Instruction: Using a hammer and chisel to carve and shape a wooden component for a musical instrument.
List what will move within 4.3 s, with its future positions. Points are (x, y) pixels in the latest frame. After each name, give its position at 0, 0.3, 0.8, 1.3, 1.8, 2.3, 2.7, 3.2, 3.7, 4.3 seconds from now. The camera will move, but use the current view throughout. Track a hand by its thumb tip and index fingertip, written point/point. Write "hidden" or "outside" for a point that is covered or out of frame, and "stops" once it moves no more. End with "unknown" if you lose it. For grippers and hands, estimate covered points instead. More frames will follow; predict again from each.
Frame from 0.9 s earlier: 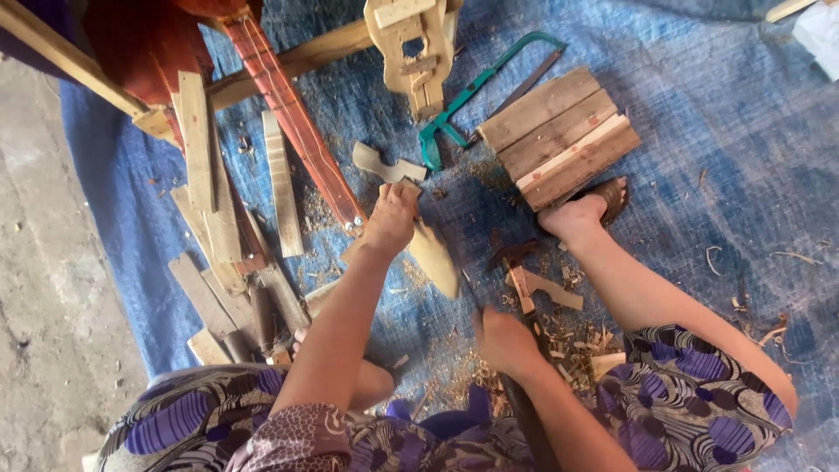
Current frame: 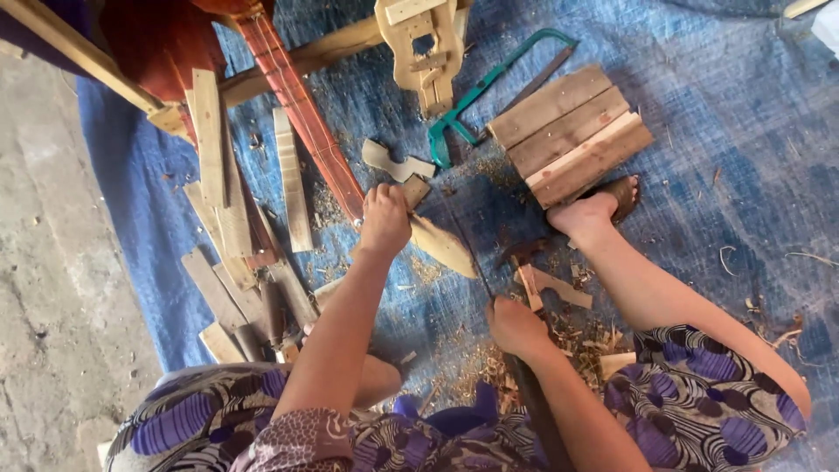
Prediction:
long knife with dark handle: (488, 290) (507, 263) (476, 262) (470, 267) (481, 274) (467, 274) (483, 281) (468, 277) (468, 271) (488, 265)
left hand: (407, 215)/(396, 201) (429, 232)/(420, 223) (460, 281)/(452, 253) (443, 275)/(432, 247) (435, 281)/(431, 256) (444, 272)/(431, 249) (452, 272)/(438, 251) (453, 270)/(443, 255) (454, 262)/(442, 249) (457, 270)/(447, 245)
right hand: (490, 299)/(497, 313) (499, 289)/(504, 312) (480, 282)/(487, 275) (475, 283)/(483, 279) (492, 285)/(499, 286) (474, 296)/(483, 283) (491, 297)/(492, 292) (479, 300)/(484, 296) (479, 298)/(486, 291) (495, 288)/(502, 280)

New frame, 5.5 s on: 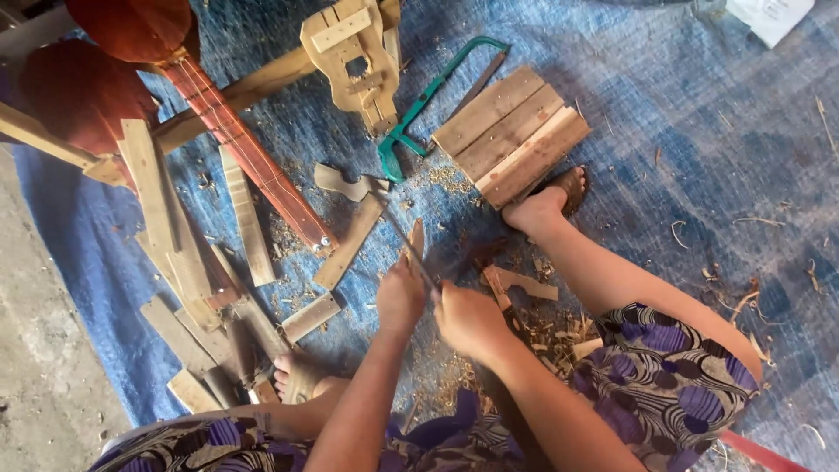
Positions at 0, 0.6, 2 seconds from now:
left hand: (414, 269)/(406, 250) (415, 278)/(404, 255) (402, 275)/(393, 261)

